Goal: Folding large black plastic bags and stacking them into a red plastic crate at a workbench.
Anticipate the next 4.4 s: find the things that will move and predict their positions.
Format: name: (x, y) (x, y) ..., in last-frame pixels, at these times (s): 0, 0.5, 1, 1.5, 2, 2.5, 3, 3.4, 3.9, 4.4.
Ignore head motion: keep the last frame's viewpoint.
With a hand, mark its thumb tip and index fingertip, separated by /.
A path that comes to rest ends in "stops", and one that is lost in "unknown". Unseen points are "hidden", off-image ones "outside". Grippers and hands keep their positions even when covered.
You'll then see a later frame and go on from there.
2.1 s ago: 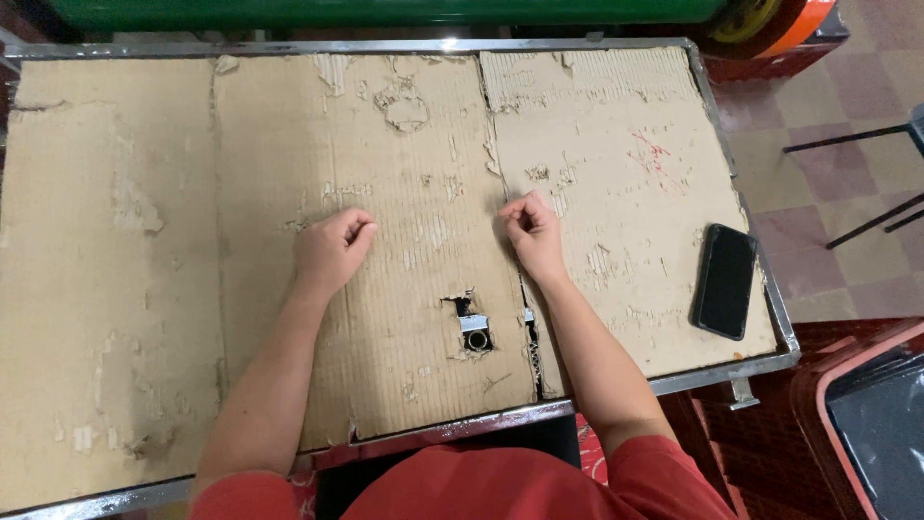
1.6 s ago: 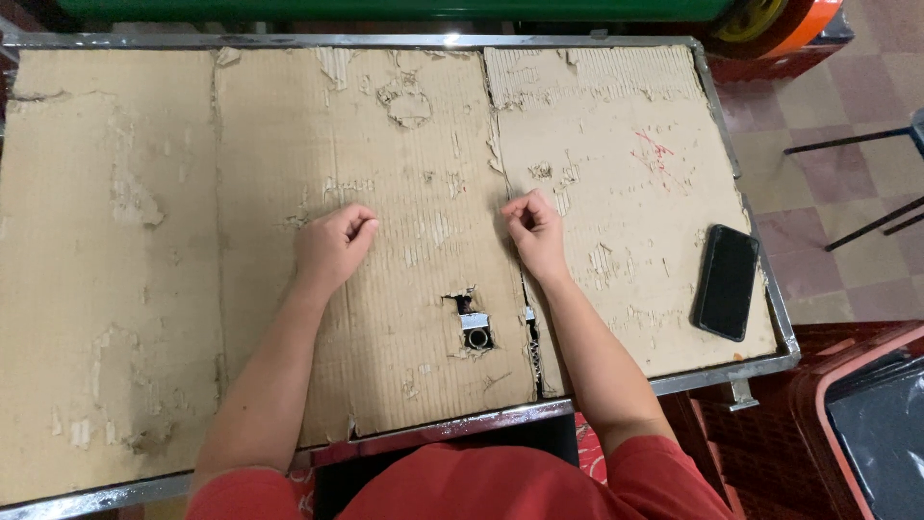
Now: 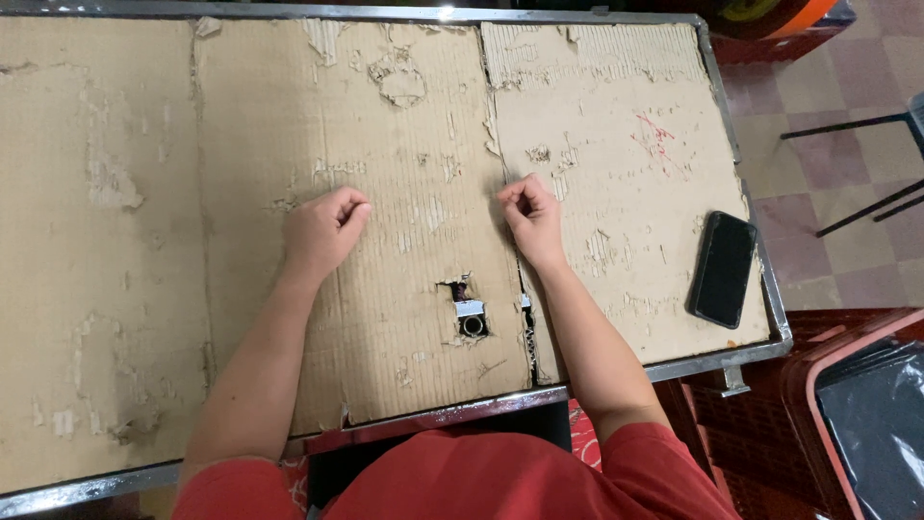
left hand: (363, 208)/(364, 210) (363, 207)/(364, 209) (362, 207)/(364, 210) (361, 206)/(363, 209) (360, 205)/(364, 210) (362, 208)/(363, 209) (416, 250)/(386, 182) (413, 249)/(396, 190) stops
right hand: (506, 202)/(500, 197) (506, 202)/(500, 197) (506, 202)/(500, 198) (505, 202)/(499, 198) (505, 202)/(499, 197) (505, 203)/(500, 198) (446, 249)/(470, 177) stops

